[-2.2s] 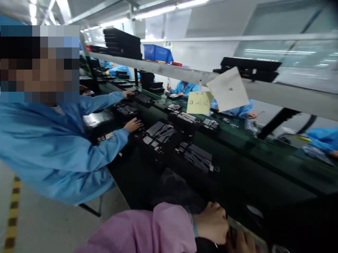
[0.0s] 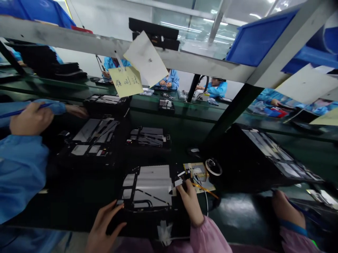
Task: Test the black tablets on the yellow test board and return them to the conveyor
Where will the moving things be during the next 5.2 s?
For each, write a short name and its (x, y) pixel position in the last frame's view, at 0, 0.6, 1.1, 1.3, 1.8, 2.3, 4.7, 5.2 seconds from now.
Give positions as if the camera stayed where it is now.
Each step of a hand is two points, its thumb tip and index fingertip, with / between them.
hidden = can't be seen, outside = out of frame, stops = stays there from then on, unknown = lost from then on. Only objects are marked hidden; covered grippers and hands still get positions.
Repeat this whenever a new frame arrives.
black tablet: (149, 187) (173, 113) (154, 118) (153, 122) stops
black tablet: (148, 137) (148, 137) (148, 137) (148, 137) (153, 138) (149, 187) (154, 177) (139, 189)
left hand: (122, 217)/(122, 204) (134, 197)/(136, 188) (135, 190)/(138, 185) (109, 178)/(111, 171) (124, 179)/(127, 175) (150, 198)/(152, 183) unknown
right hand: (178, 183)/(178, 176) (193, 116)/(195, 117) (169, 127)/(171, 127) unknown

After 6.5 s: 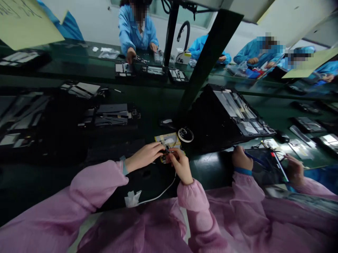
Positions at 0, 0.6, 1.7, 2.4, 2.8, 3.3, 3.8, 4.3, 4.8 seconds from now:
left hand: (163, 153)/(165, 152) (154, 152)/(157, 151) (154, 151)/(157, 152) (157, 150)/(158, 149) (162, 159)/(164, 157) (173, 172)/(174, 170) (176, 171)/(177, 171) (168, 161)/(169, 163) (167, 161)/(168, 162)
right hand: (171, 154)/(169, 151) (165, 148)/(161, 147) (164, 151)/(158, 148) (161, 151)/(157, 149) (187, 158)/(181, 155) (187, 166)/(181, 164) (180, 163)/(178, 163) (174, 157)/(172, 159) (172, 159)/(170, 161)

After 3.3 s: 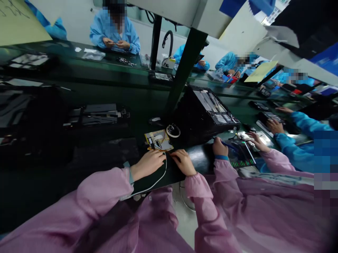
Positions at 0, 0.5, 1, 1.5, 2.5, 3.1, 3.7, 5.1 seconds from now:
left hand: (163, 163)/(164, 161) (165, 162)/(166, 162) (158, 153)/(159, 154) (157, 153)/(158, 154) (158, 152)/(158, 155) (158, 153)/(157, 155) (157, 154)/(157, 156) (159, 157)/(160, 157)
right hand: (175, 157)/(170, 156) (169, 155)/(167, 155) (163, 149)/(162, 151) (162, 151)/(160, 152) (162, 153)/(160, 153) (162, 152)/(160, 153) (162, 153)/(160, 154) (159, 140)/(158, 137)

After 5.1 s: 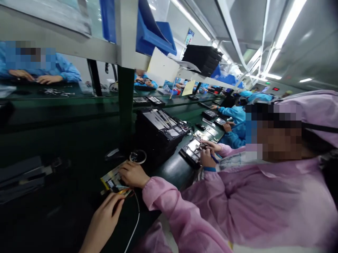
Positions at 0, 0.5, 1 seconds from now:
black tablet: (53, 232) (36, 251) outside
right hand: (121, 176)/(119, 172) (127, 172)/(121, 168) outside

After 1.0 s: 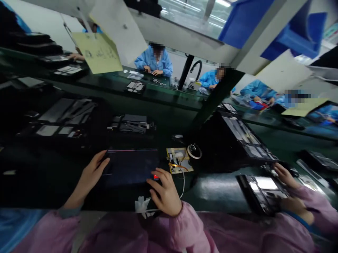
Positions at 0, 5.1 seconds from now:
left hand: (109, 158)/(107, 152) (108, 149)/(110, 147)
right hand: (154, 190)/(149, 181) (139, 184)/(137, 171)

